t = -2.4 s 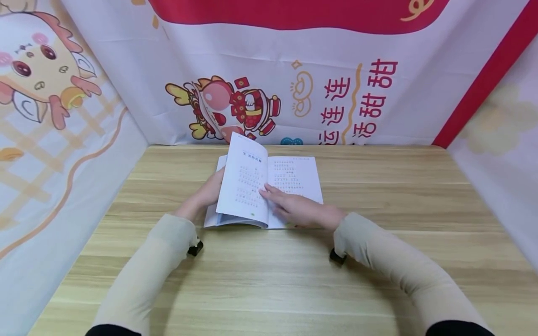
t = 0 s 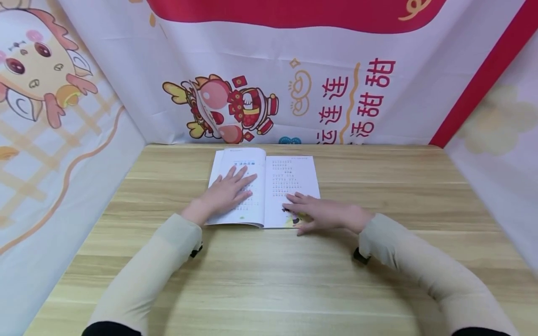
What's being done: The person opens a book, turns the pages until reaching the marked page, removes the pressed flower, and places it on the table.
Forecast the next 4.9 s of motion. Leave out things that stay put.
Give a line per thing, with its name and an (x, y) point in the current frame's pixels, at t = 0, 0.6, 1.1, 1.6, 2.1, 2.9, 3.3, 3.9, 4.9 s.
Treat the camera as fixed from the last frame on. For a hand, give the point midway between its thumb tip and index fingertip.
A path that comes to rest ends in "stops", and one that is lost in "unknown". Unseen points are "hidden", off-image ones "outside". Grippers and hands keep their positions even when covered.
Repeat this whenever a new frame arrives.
right hand: (284, 218) (295, 217) (301, 217) (309, 212) (308, 189) (284, 189) (262, 195) (252, 201) (249, 204)

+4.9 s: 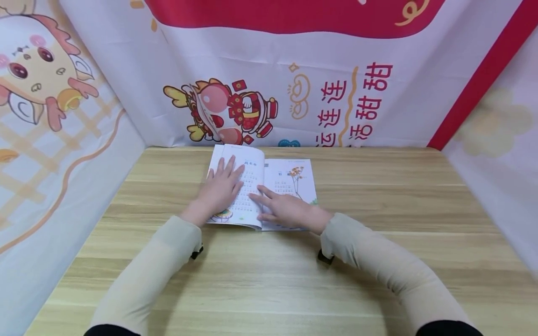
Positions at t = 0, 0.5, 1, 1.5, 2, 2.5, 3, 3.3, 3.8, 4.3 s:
pressed orange flower: (296, 175) (296, 175) (296, 175) (295, 176) (291, 176) (284, 178) (283, 178) (285, 177) (295, 168) (312, 157)
left hand: (239, 173) (249, 181) (248, 182) unknown
right hand: (249, 206) (257, 203) (279, 185) (295, 193) (295, 196) (295, 195) (294, 195) (294, 194) (301, 186) (318, 177)

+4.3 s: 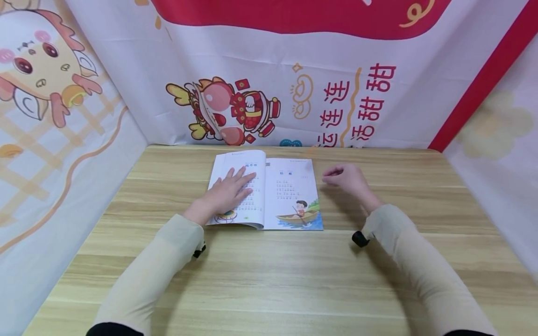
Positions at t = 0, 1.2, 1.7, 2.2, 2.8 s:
pressed orange flower: (314, 157) (347, 165) stops
right hand: (319, 177) (344, 178) (344, 181) (344, 182) (343, 176)

